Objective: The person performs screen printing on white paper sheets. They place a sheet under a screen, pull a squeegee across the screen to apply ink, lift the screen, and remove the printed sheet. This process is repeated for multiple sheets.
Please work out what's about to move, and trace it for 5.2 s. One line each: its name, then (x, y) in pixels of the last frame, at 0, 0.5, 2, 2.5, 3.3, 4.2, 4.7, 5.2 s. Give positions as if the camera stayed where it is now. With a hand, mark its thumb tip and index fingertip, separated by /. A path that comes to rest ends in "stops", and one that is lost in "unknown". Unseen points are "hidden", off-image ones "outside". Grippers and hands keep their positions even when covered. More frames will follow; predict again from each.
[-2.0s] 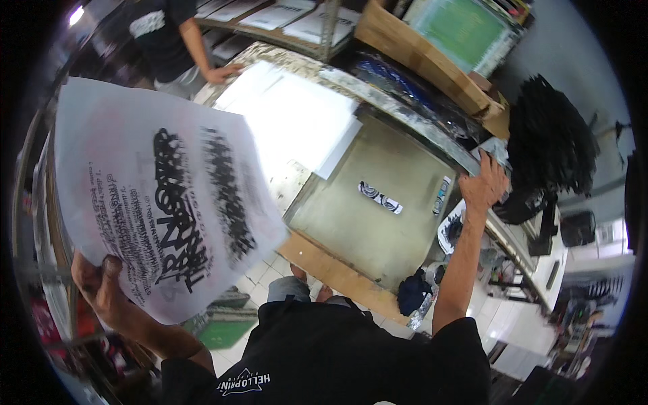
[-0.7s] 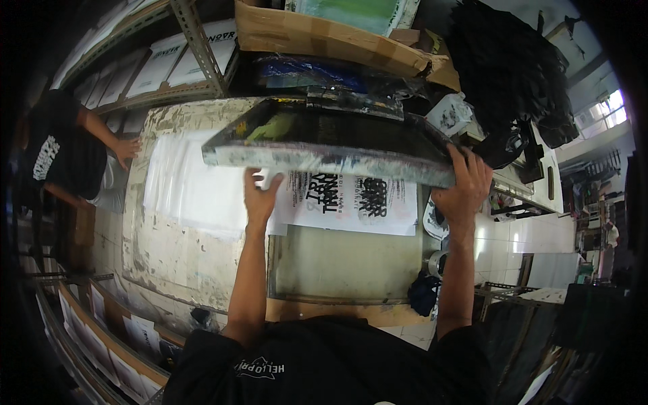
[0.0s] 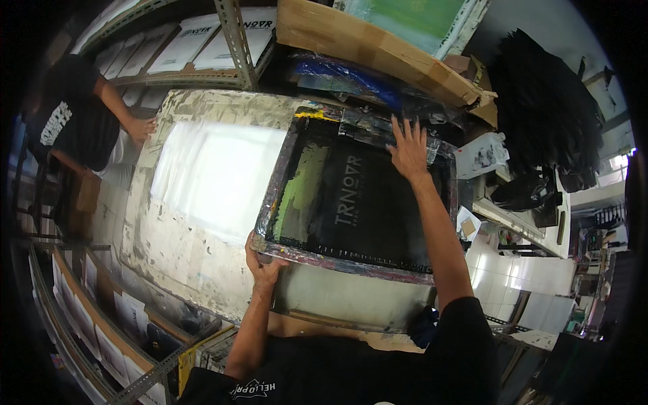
paper sheet with two heavy black overprints: (368, 226) (368, 226) (368, 226) (368, 226) (368, 226) (368, 226) (370, 218) (370, 212)
ink-stained printing screen frame: (357, 192) (356, 191) (360, 192) (362, 193) (356, 197) (369, 181) (389, 170) (391, 174)
ink-covered squeegee: (387, 133) (359, 137) (391, 167) (378, 248) (383, 138) (389, 133) stops
left hand: (289, 259)/(255, 230) (291, 263)/(256, 232) (290, 257)/(258, 231) (291, 258)/(257, 228) (292, 264)/(259, 236) (271, 193)/(243, 173) (300, 217)/(290, 209) (302, 210)/(288, 199)
right hand: (391, 147)/(395, 119) (365, 145)/(369, 127) (392, 172)/(384, 157) (379, 252)/(369, 222) (380, 151)/(378, 120) (438, 240)/(443, 201) (441, 222)/(448, 184) (438, 219)/(445, 181)

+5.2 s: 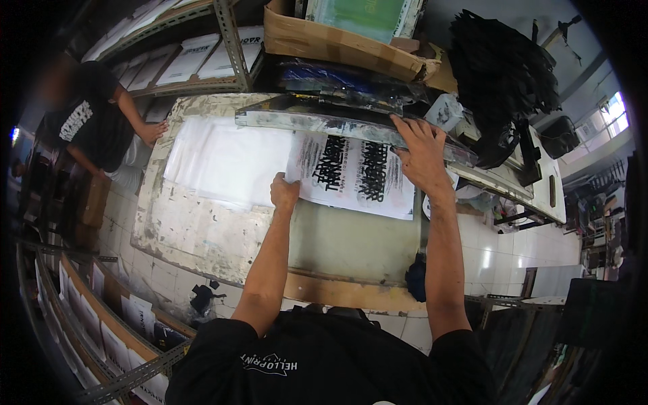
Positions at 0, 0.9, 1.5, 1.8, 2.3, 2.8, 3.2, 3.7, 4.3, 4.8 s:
paper sheet with two heavy black overprints: (353, 173) (295, 194) (225, 335) (228, 303) hidden hidden hidden hidden hidden hidden
ink-stained printing screen frame: (354, 118) (357, 118) (340, 111) (340, 107) (345, 130) (338, 151) (338, 160) stops
ink-covered squeegee: (357, 102) (357, 102) (357, 102) (357, 102) (357, 102) (357, 102) (359, 110) (359, 124) (355, 189) (356, 141)
left hand: (297, 182)/(284, 175) (240, 220)/(236, 211) (248, 381)/(242, 378) (243, 345)/(239, 344) (202, 290)/(189, 293) (275, 205)/(254, 183) (282, 216)/(260, 199) (281, 215)/(260, 197) (281, 217)/(262, 198) (280, 224)/(262, 204)
right hand: (400, 151)/(396, 117) (399, 146)/(396, 113) (414, 139)/(404, 107) (416, 135)/(405, 104) (405, 167)/(399, 134) (373, 208)/(374, 173) (361, 118)/(357, 99) (358, 133)/(350, 121) (353, 199)/(344, 174) (355, 157)/(349, 130)

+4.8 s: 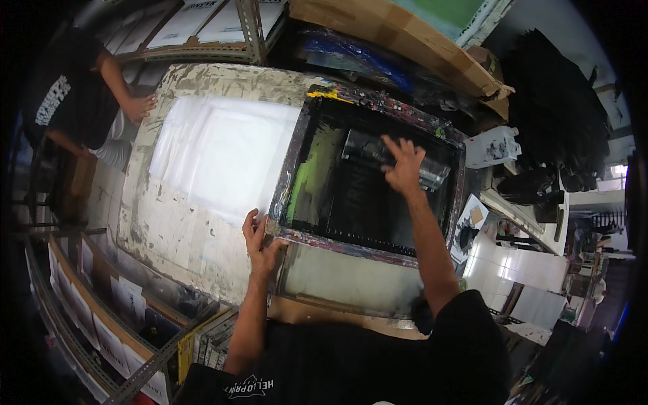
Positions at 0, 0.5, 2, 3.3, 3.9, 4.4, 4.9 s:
clean white sheet: hidden hidden hidden (312, 186) (364, 164) (378, 183) (401, 215)
ink-stained printing screen frame: (371, 177) (372, 177) (424, 137) (409, 114) (433, 123) (445, 131) (410, 162)
ink-covered squeegee: (395, 160) (403, 119) hidden hidden hidden hidden (440, 129)
left hand: (288, 241)/(268, 217) (284, 238)/(266, 215) (220, 289)/(215, 278) (239, 253)/(227, 238) (387, 205)/(397, 191) unknown
right hand: (384, 169)/(385, 137) (391, 125)/(397, 92) (467, 173)/(479, 134) (486, 171)/(495, 130) (489, 167)/(500, 124) (488, 165)/(499, 124) (460, 218)/(470, 180)

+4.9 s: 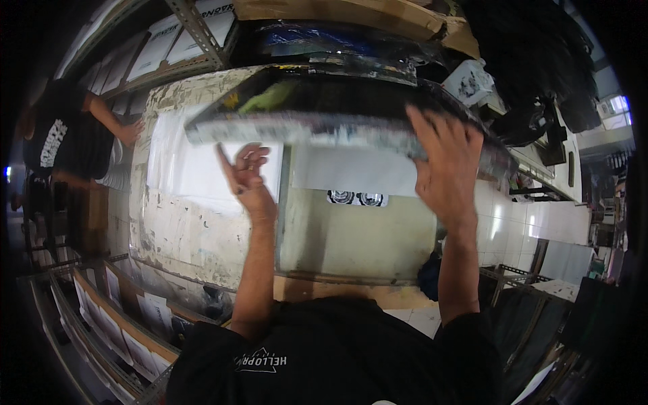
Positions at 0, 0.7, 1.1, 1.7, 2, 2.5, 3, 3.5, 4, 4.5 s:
ink-stained printing screen frame: (342, 109) (339, 144) (341, 144) (342, 141) (341, 142) (339, 147) (341, 141) (326, 95) (343, 62) (334, 134)
ink-covered squeegee: (362, 69) (360, 81) (367, 96) (364, 188) (363, 185) (365, 84) (370, 147) (380, 83) (397, 40) (377, 160)
left hand: (268, 168)/(228, 144) (278, 220)/(249, 200) (281, 219)/(251, 198) (282, 216)/(249, 193) (282, 218)/(253, 197) (281, 222)/(251, 201) (275, 216)/(246, 197) (255, 148)/(234, 138) (305, 175)/(288, 167) (262, 195)/(230, 172)
right hand: (421, 156)/(412, 109) (359, 87)/(348, 62) (360, 103)/(349, 89) (361, 195)/(344, 165) (358, 197)/(345, 164) (358, 95)/(347, 70) (364, 151)/(348, 132) (373, 112)/(367, 62) (366, 48)/(368, 14) (367, 164)/(356, 133)

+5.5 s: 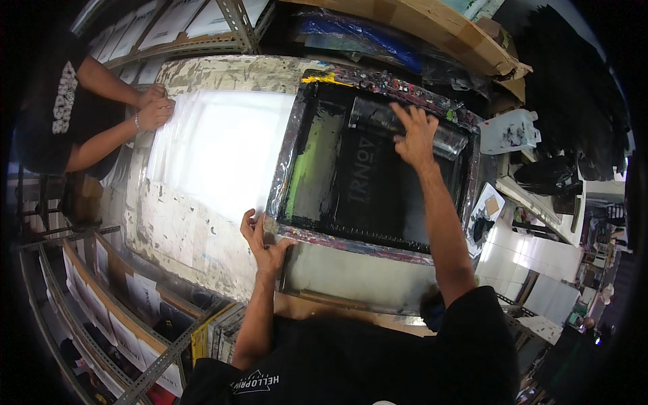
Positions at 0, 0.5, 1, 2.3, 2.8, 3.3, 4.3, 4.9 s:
ink-stained printing screen frame: (373, 167) (376, 165) (381, 166) (380, 161) (378, 166) (386, 172) (381, 164) (382, 167)
ink-covered squeegee: (407, 127) (413, 103) (456, 83) (446, 165) (411, 99) (417, 100) stops
white plastic solvent bottle: (508, 133) (508, 133) (508, 133) (508, 133) (508, 133) (518, 135) (492, 146) (477, 138)
left hand: (301, 241)/(265, 212) (299, 238)/(266, 212) (295, 237)/(261, 211) (294, 232)/(262, 207) (288, 234)/(255, 211) (286, 238)/(248, 211) (291, 235)/(248, 208) (291, 236)/(249, 207)
right hand: (398, 140)/(394, 105) (406, 108)/(399, 84) (456, 83)/(460, 58) (443, 143)/(455, 128) (398, 102)/(392, 75) (498, 139)/(525, 139) (478, 149)/(473, 125) (468, 140)/(462, 118)

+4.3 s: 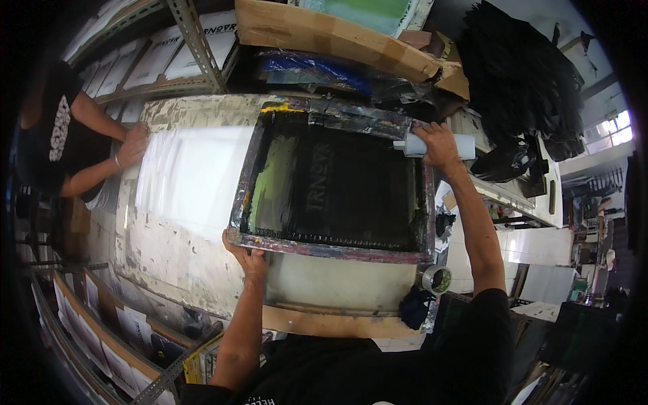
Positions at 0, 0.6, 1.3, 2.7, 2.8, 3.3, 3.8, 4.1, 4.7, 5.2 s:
ink-stained printing screen frame: (336, 179) (337, 181) (334, 188) hidden hidden (320, 133) (343, 169) (345, 180) (334, 180) (332, 184)
white plastic solvent bottle: (438, 146) (421, 141) (449, 143) hidden hidden (464, 137) stops
can of black ink: hidden hidden hidden (338, 277) (339, 278) (350, 316) (413, 371) (465, 271) (408, 127) (404, 117)
left hand: (260, 248)/(224, 229) (260, 248)/(225, 228) (243, 246)/(211, 229) (190, 180)/(174, 152) (192, 180)/(176, 152) (219, 193)/(196, 180) (244, 213)/(218, 203) (261, 227)/(229, 210) (262, 245)/(231, 219) (264, 247)/(231, 219)
right hand: (427, 152)/(417, 131) (414, 145)/(405, 126) (449, 133)/(478, 134) (329, 279)/(349, 279) (331, 279)/(350, 280) (340, 316)/(364, 318) (390, 383)/(442, 371) (442, 289)/(504, 256) (411, 147)/(407, 103) (408, 132)/(397, 97)

